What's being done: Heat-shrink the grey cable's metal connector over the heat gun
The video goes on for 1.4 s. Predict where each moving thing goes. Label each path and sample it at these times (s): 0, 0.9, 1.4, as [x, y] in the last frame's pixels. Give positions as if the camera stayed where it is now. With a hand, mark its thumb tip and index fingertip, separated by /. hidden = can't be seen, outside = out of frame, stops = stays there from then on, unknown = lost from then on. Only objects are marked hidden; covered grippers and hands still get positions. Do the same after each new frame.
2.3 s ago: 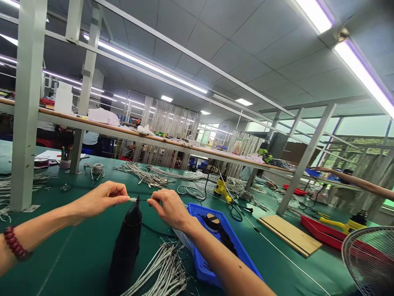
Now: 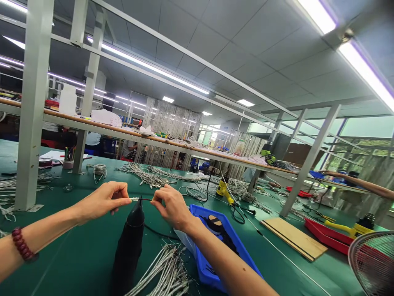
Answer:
left hand: [137, 197]/[123, 203] [136, 196]/[121, 211] [136, 198]/[119, 203]

